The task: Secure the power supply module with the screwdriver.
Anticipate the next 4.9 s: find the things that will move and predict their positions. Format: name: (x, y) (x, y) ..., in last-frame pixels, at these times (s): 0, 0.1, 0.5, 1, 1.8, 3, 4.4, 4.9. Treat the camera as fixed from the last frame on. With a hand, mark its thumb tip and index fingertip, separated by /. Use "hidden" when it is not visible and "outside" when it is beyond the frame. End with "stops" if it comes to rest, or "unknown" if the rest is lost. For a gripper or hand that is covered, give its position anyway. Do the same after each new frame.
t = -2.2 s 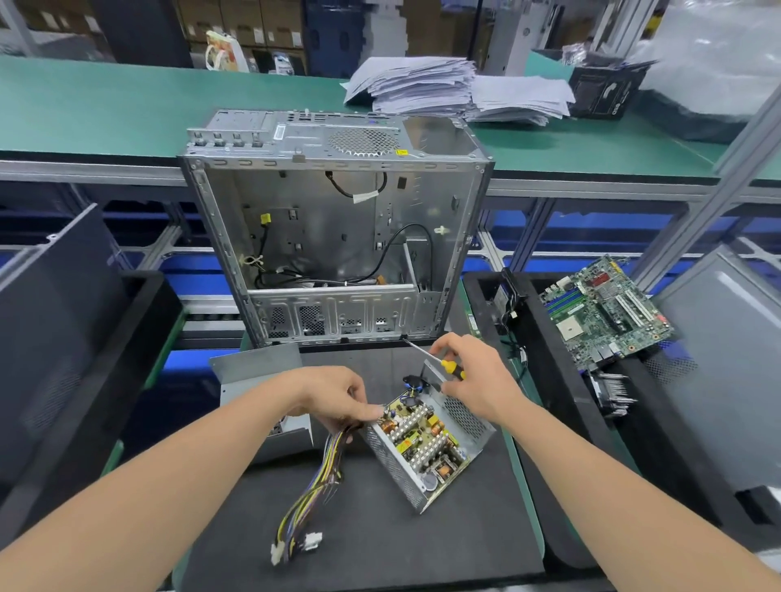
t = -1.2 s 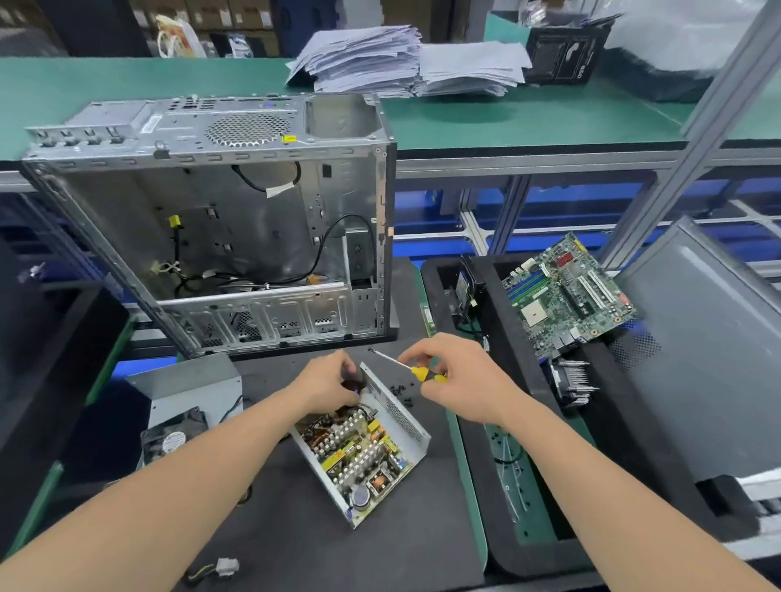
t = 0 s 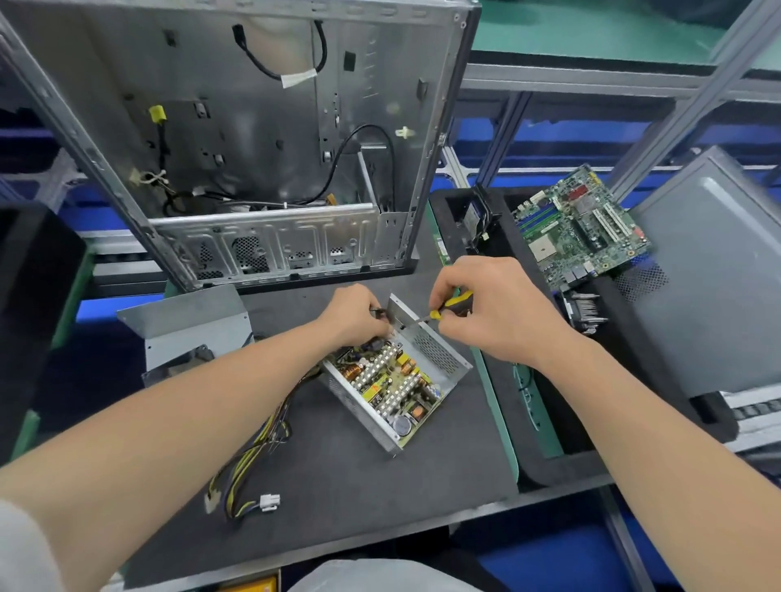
yellow and black screwdriver: (439, 312) (437, 313) (421, 315) (416, 319) (412, 322) (406, 317) hidden (403, 333)
right hand: (448, 316)/(436, 313) (446, 318)/(437, 311) (428, 322)/(422, 309) (424, 325)/(417, 314) (421, 328)/(413, 315) (399, 313)/(408, 309) (392, 305)/(416, 304) (396, 306)/(412, 298)

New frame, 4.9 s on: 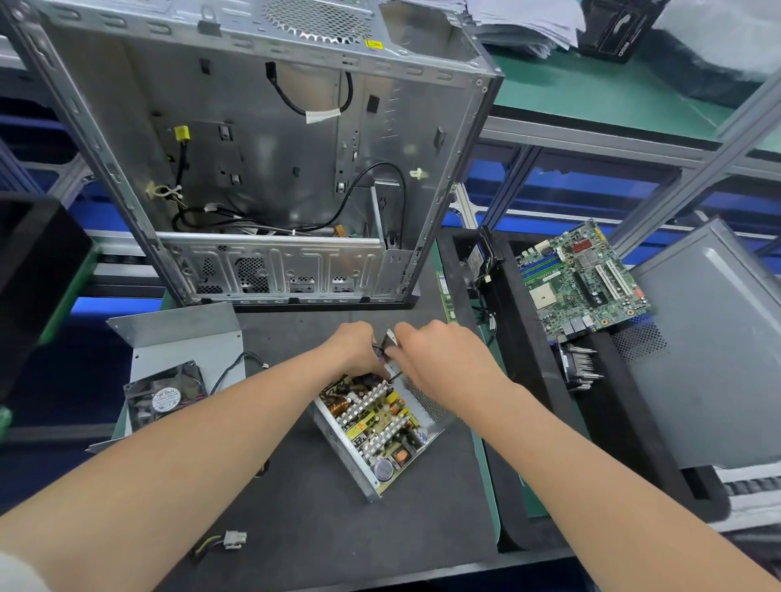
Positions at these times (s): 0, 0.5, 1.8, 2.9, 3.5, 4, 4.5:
yellow and black screwdriver: (395, 372) (394, 372) (395, 365) (403, 359) (393, 369) hidden hidden
left hand: (391, 376)/(370, 366) (394, 374)/(371, 362) (392, 374)/(371, 367) (387, 369)/(374, 365) (382, 363)/(366, 358) (381, 376)/(371, 351) (388, 376)/(373, 342)
right hand: (391, 344)/(408, 338) (413, 360)/(394, 347) (388, 353)/(400, 340) (392, 358)/(401, 349) (396, 348)/(406, 345) (392, 346)/(406, 343) (389, 343)/(406, 346)

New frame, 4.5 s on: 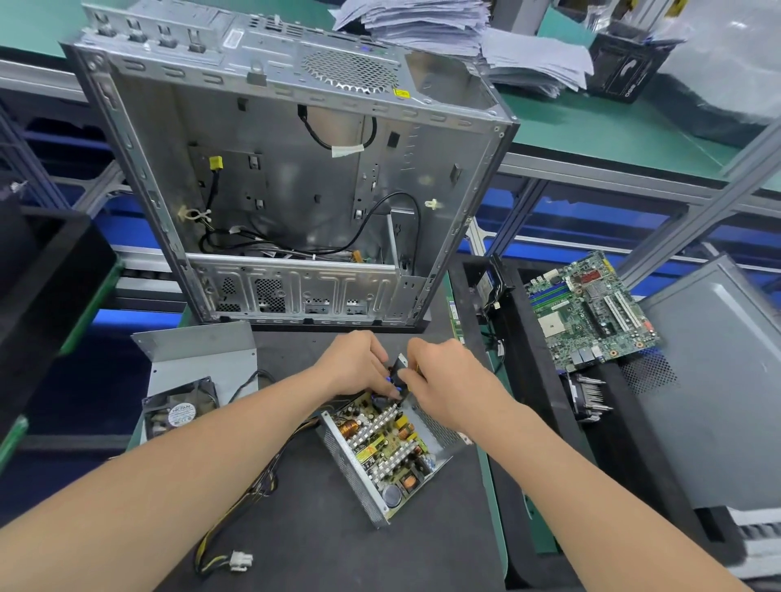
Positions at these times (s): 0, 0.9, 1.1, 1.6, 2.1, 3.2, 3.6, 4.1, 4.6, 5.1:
open metal power supply module with cables: (387, 447) (386, 449) (390, 445) (391, 441) (389, 445) (396, 440) (386, 431) (357, 420) (343, 424) (358, 408)
yellow and black screwdriver: hidden hidden (423, 373) (443, 350) (420, 371) (439, 380) (426, 358) (363, 356) (333, 353) (416, 316)
left hand: (398, 401)/(385, 365) (401, 394)/(392, 377) (395, 392)/(388, 370) (362, 363)/(344, 371) (312, 431)/(302, 436) (348, 356)/(354, 351) (322, 326)/(346, 334) (319, 333)/(342, 329) (298, 356)/(316, 332) (329, 329)/(340, 368)
right hand: (401, 367)/(418, 371) (406, 382)/(409, 375) (424, 361)/(430, 360) (462, 354)/(456, 347) (420, 409)/(420, 377) (442, 426)/(451, 401) (427, 414)/(435, 385) (385, 389)/(377, 365) (313, 389)/(331, 373) (387, 342)/(411, 350)

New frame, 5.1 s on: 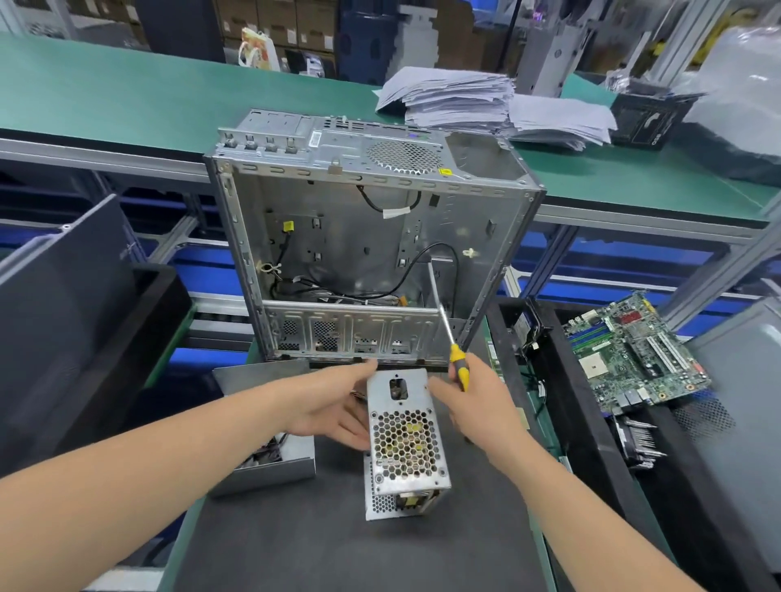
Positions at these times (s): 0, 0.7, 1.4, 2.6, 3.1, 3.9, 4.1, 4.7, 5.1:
open metal power supply module with cables: (405, 442) (394, 438) (392, 439) (389, 437) (391, 440) (389, 440) (391, 440) (397, 441) (398, 441)
yellow and black screwdriver: (458, 355) (472, 399) (459, 450) (446, 485) stops
small black screw: hidden hidden hidden hidden hidden hidden (477, 389) (445, 369) (432, 371)
left hand: (380, 367)/(389, 403) (388, 367)/(397, 386) (390, 381)/(396, 389) (386, 372)/(383, 379) (397, 349)/(400, 358) (395, 375)/(394, 383) stops
right hand: (432, 380)/(454, 387) (439, 409)/(439, 417) (437, 447)/(446, 467) (486, 423)/(481, 415) (502, 411)/(490, 415) (494, 415)/(495, 410) (486, 390)/(486, 394) (455, 373)/(453, 373) (444, 375)/(442, 376)

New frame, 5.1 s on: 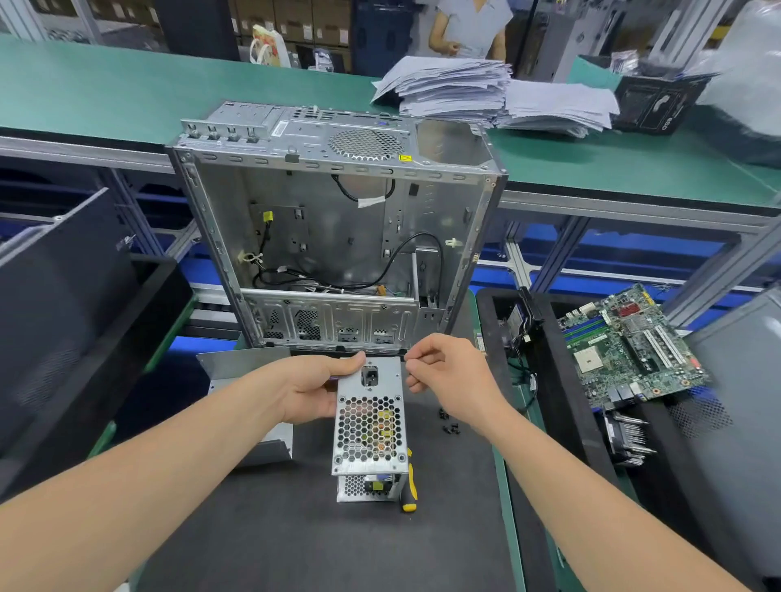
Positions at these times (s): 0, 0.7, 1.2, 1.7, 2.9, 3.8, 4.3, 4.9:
yellow and black screwdriver: (410, 474) (410, 474) (410, 474) (410, 474) (410, 474) (422, 370) (409, 327) (403, 330)
small black screw: (404, 359) (395, 361) (369, 358) stops
right hand: (416, 364)/(412, 364) (404, 365)/(402, 366) (379, 359)/(375, 358) (370, 360)/(366, 356) (401, 356)/(401, 373) (421, 371)/(431, 378) (419, 299)/(417, 319) (407, 297)/(412, 319)

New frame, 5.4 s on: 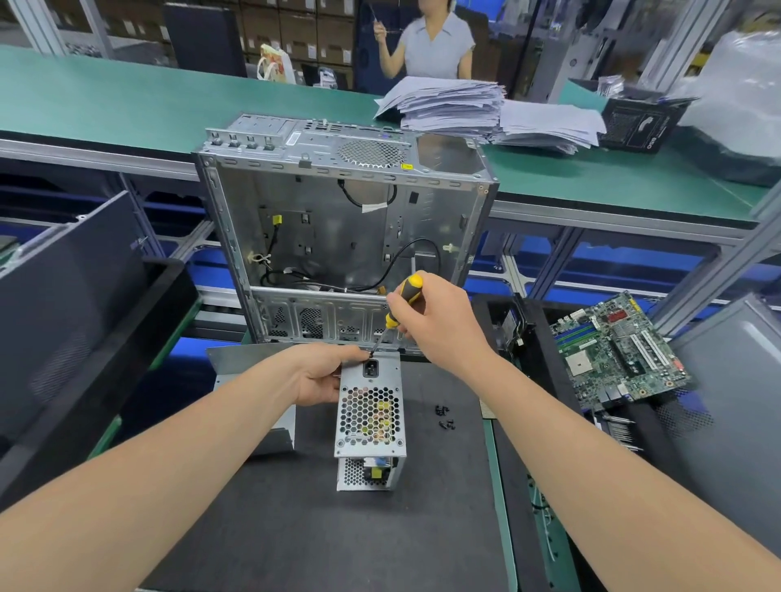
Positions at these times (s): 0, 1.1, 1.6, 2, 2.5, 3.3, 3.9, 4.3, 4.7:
yellow and black screwdriver: (395, 315) (374, 312) (379, 311) (383, 311) (375, 312) (372, 302) (386, 312) (368, 322) (382, 310)
right hand: (394, 293)/(401, 310) (360, 298)/(370, 291) (355, 291)/(383, 292) (363, 286)/(383, 294) (352, 298)/(375, 289) (354, 318)/(352, 302) (376, 286)/(402, 293) (365, 341)/(355, 336) (350, 291)/(402, 296)

